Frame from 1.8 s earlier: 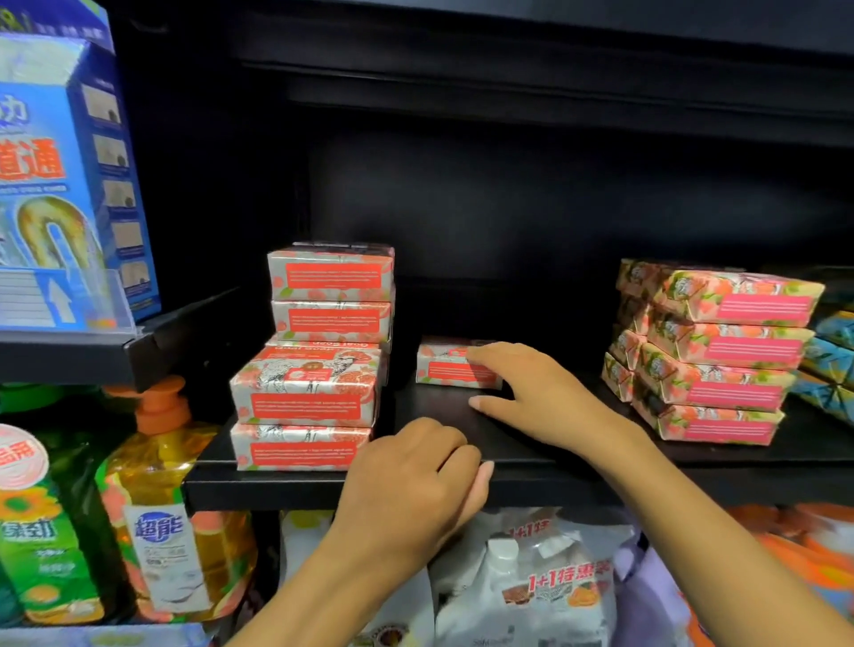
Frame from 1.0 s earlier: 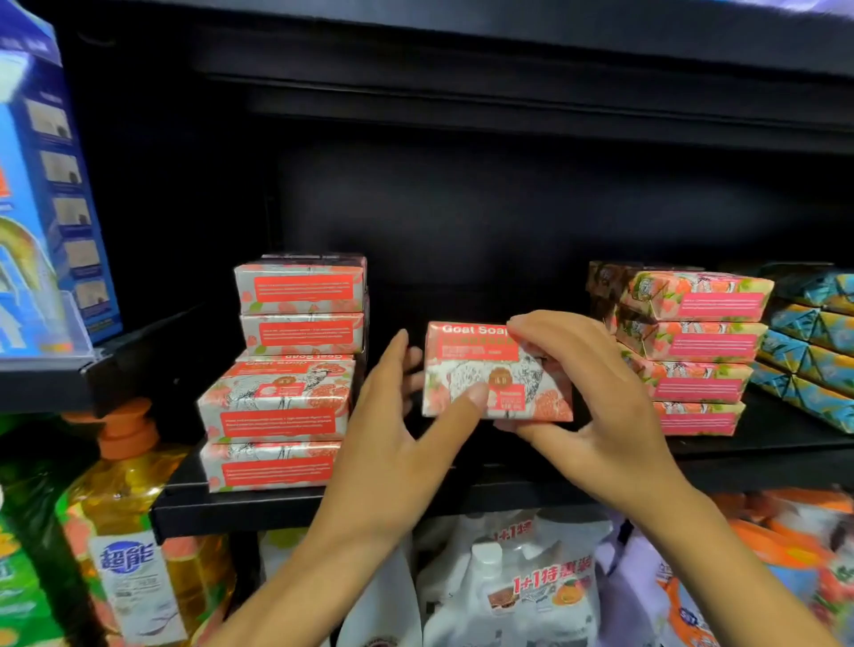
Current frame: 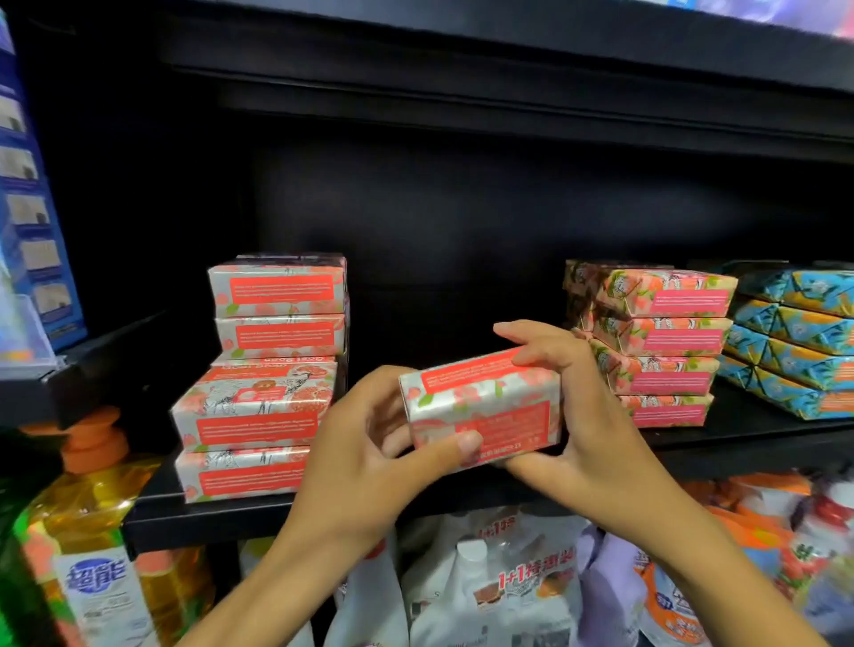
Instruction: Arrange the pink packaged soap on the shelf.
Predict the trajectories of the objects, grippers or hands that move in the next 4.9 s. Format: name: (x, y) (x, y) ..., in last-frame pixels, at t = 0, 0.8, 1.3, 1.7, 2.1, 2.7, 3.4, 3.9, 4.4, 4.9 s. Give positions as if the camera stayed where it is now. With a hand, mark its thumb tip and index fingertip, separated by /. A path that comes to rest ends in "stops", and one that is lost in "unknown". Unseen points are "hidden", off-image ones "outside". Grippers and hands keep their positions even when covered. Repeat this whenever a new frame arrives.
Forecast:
red and white soap bar: (482, 410) (430, 389) (408, 376) (419, 386) stops
red and white soap bar: (255, 407) (255, 407) (255, 407) (255, 407) (264, 414) (432, 380) (412, 349) (414, 347) (415, 352) (416, 355)
red and white soap bar: (247, 474) (247, 474) (247, 474) (247, 474) (247, 474) (272, 453) (300, 450) (319, 449) (458, 349) (456, 318)
left hand: (496, 445)/(458, 391) (460, 492)/(446, 473) (446, 502)/(431, 490) (348, 495)/(320, 500) (238, 515)/(191, 513) (305, 478)/(280, 408) (362, 499)/(298, 422) (362, 489)/(314, 419) (486, 357)/(437, 317) (474, 319)/(436, 290)
right hand: (475, 450)/(504, 353) (423, 407)/(422, 359) (403, 389)/(404, 341) (354, 365)/(354, 334) (237, 453)/(273, 378) (412, 427)/(423, 346) (398, 363)/(403, 328) (406, 361)/(412, 318) (460, 483)/(455, 433) (462, 497)/(458, 441)

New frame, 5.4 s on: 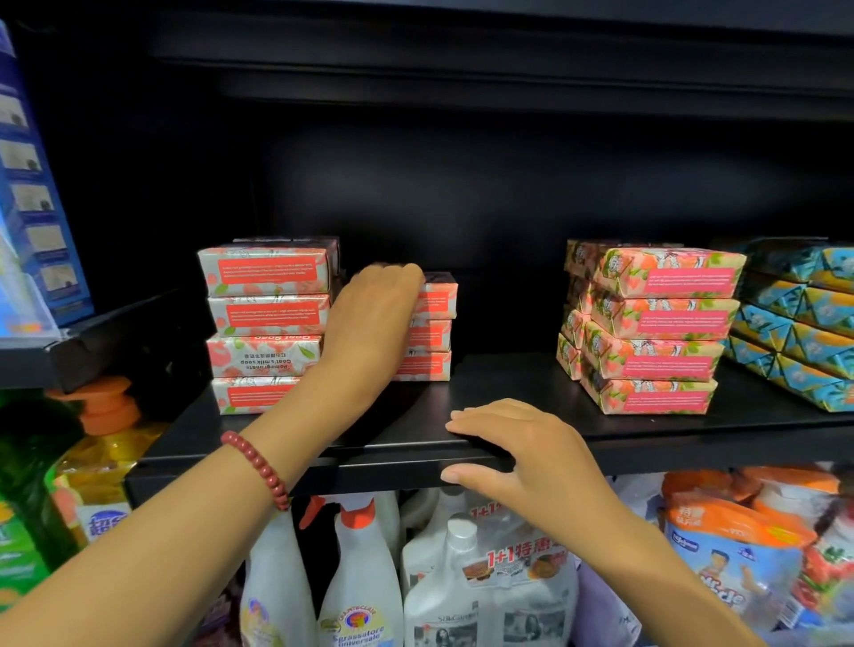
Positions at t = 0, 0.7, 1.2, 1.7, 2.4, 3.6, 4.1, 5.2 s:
red and white soap bar: (426, 296) (382, 294) stops
red and white soap bar: (264, 269) (264, 269) (266, 268) (287, 263) (445, 284) (401, 259) stops
red and white soap bar: (268, 315) (268, 315) (268, 315) (268, 315) (279, 312) (330, 395) (409, 404) (413, 379)
left hand: (419, 306)/(413, 281) (372, 373)/(364, 344) (284, 429)/(278, 447) (254, 375)/(236, 328) (303, 324)/(256, 286) (343, 446)/(303, 351) (433, 426)/(387, 352) (417, 387)/(399, 369)
right hand: (438, 471)/(439, 418) (433, 421)/(429, 387) (262, 296)/(286, 246) (270, 290)/(305, 236) (438, 323)/(462, 249) (417, 273)/(425, 253) (443, 303)/(473, 253) (467, 476)/(466, 400)

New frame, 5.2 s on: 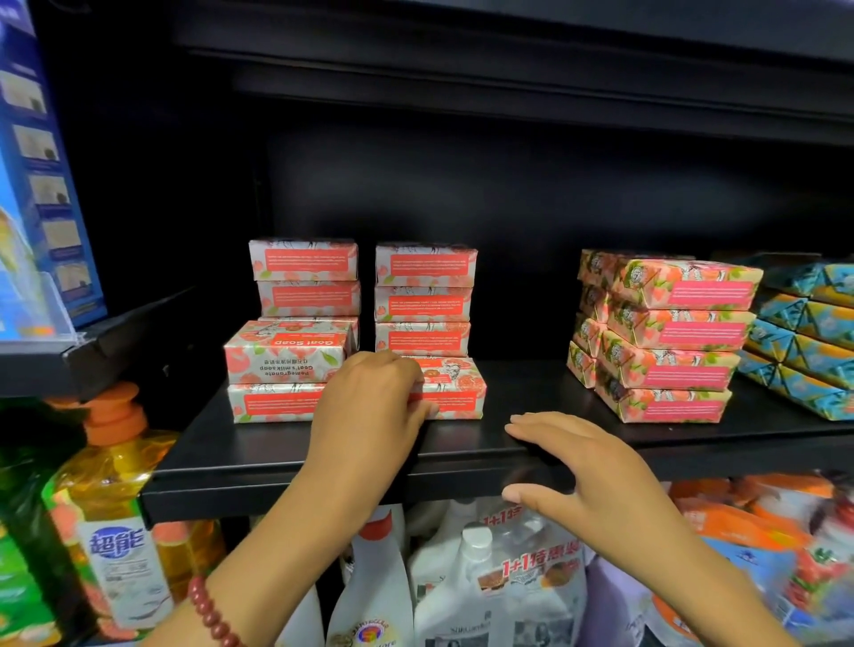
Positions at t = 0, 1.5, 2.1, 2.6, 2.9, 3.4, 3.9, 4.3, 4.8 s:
red and white soap bar: (288, 351) (381, 317) (432, 352) (425, 355) (431, 357) (426, 364) stops
red and white soap bar: (278, 402) (309, 386) (310, 399) (286, 389) (311, 378) (438, 323) (435, 317) (426, 321) (426, 321)
red and white soap bar: (304, 259) (304, 259) (304, 259) (304, 259) (304, 259) (304, 259) (304, 259) (304, 259) (286, 259)
left hand: (441, 396)/(421, 377) (318, 389)/(306, 341) (323, 429)/(304, 348) (308, 429)/(272, 344) (331, 419)/(299, 332) (453, 352)/(426, 287) (441, 336)/(430, 297) (365, 373)/(344, 340) (291, 441)/(288, 446)
right hand: (496, 486)/(491, 409) (376, 357)/(401, 285) (431, 389)/(443, 313) (426, 379)/(438, 326) (430, 377)/(442, 323) (472, 467)/(473, 397) (473, 474)/(474, 408) (474, 411)/(471, 378) (270, 287)/(296, 251)

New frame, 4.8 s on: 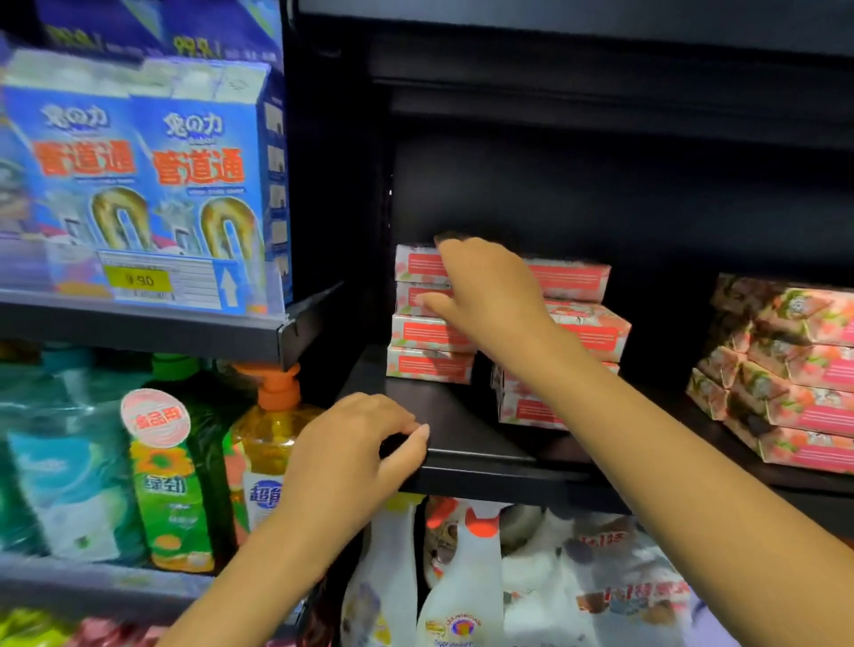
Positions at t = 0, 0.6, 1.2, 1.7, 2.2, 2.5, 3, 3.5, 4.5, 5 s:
red and white soap bar: (430, 264) (422, 265) (592, 255) (688, 309) (599, 287) (561, 295) (569, 292) stops
red and white soap bar: (420, 299) (420, 299) (420, 299) (449, 302) (456, 321) (472, 380) (547, 429) (603, 440) (600, 425) (573, 425)
left hand: (426, 430)/(421, 434) (425, 426)/(422, 443) (445, 335)/(435, 274) (440, 334)/(427, 281) (458, 346)/(421, 312) (468, 416)/(442, 355) (531, 463)/(513, 395) (581, 474)/(554, 419) (569, 447)/(552, 412) (513, 450)/(475, 421)
right hand: (416, 288)/(437, 257) (429, 277)/(436, 251) (603, 278)/(623, 237) (693, 336)/(723, 291) (599, 307)/(618, 264) (561, 318)/(582, 276) (592, 310)/(607, 262) (620, 506)/(614, 425) (620, 504)/(617, 434) (633, 471)/(635, 452)

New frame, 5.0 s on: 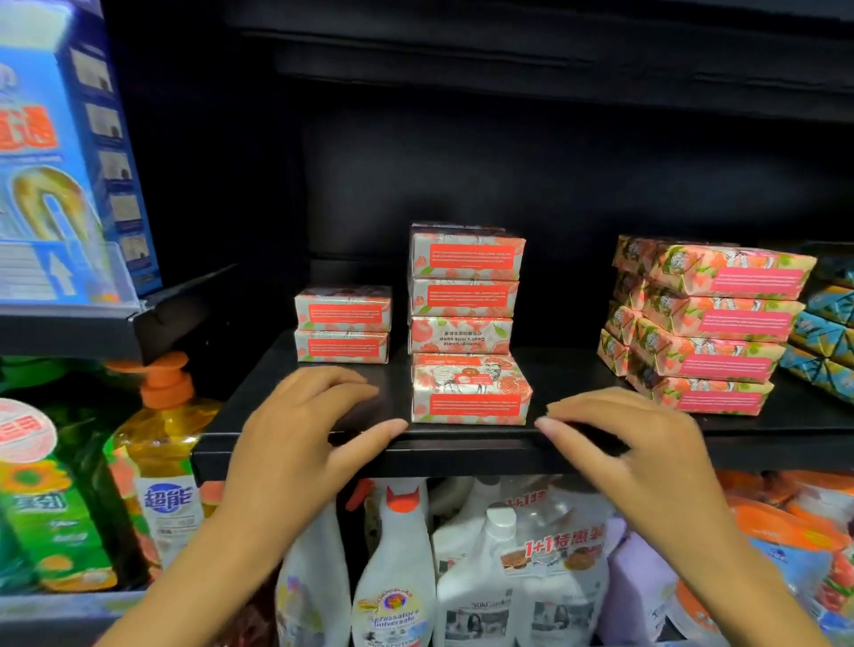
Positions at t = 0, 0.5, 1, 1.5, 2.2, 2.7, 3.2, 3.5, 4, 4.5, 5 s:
red and white soap bar: (343, 310) (324, 310) (320, 315) (415, 289) (511, 332) (466, 347) (464, 354) (477, 366) stops
red and white soap bar: (342, 347) (342, 347) (342, 347) (342, 347) (348, 359) (331, 334) (330, 310) (423, 304) (488, 319) (483, 314) (478, 313)
left hand: (411, 424)/(380, 399) (358, 435)/(339, 422) (354, 436)/(342, 426) (346, 394)/(346, 366) (359, 379)/(348, 331) (350, 354)/(312, 315) (353, 348)/(317, 280) (451, 349)/(408, 263) (501, 345)/(465, 291) (499, 336)/(463, 282) (588, 402)/(579, 379)
right hand: (525, 432)/(533, 413) (311, 342)/(326, 297) (334, 336)/(328, 295) (413, 318)/(434, 264) (513, 364)/(521, 308) (480, 372)/(476, 320) (478, 381)/(472, 332) (514, 390)/(531, 321) (526, 461)/(536, 413) (522, 461)/(537, 415) (727, 346)/(724, 319)

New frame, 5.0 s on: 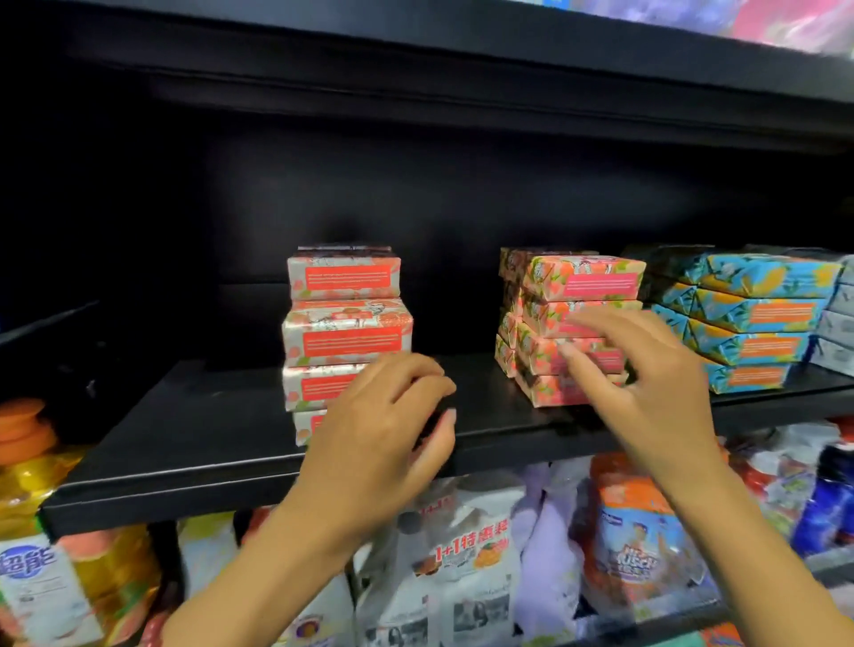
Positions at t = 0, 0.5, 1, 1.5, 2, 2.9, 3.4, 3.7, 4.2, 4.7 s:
pink floral soap bar: (584, 276) (556, 282) (548, 330) (576, 345) (556, 346) (550, 374) (510, 408) (508, 404) (480, 380) (483, 370)
left hand: (447, 409)/(444, 387) (515, 405)/(492, 429) (569, 302)/(537, 344) (595, 369)/(577, 312) (605, 391)/(556, 312) (590, 417)/(534, 349) (543, 446)/(475, 375) (519, 430)/(473, 400) (456, 414)/(466, 389) (518, 416)/(498, 417)
right hand: (564, 346)/(564, 322) (566, 316)/(576, 263) (599, 316)/(588, 302) (614, 360)/(605, 283) (593, 380)/(597, 334) (583, 367)/(591, 345) (558, 454)/(545, 409) (549, 453)/(544, 426) (558, 450)/(545, 425) (602, 406)/(589, 385)

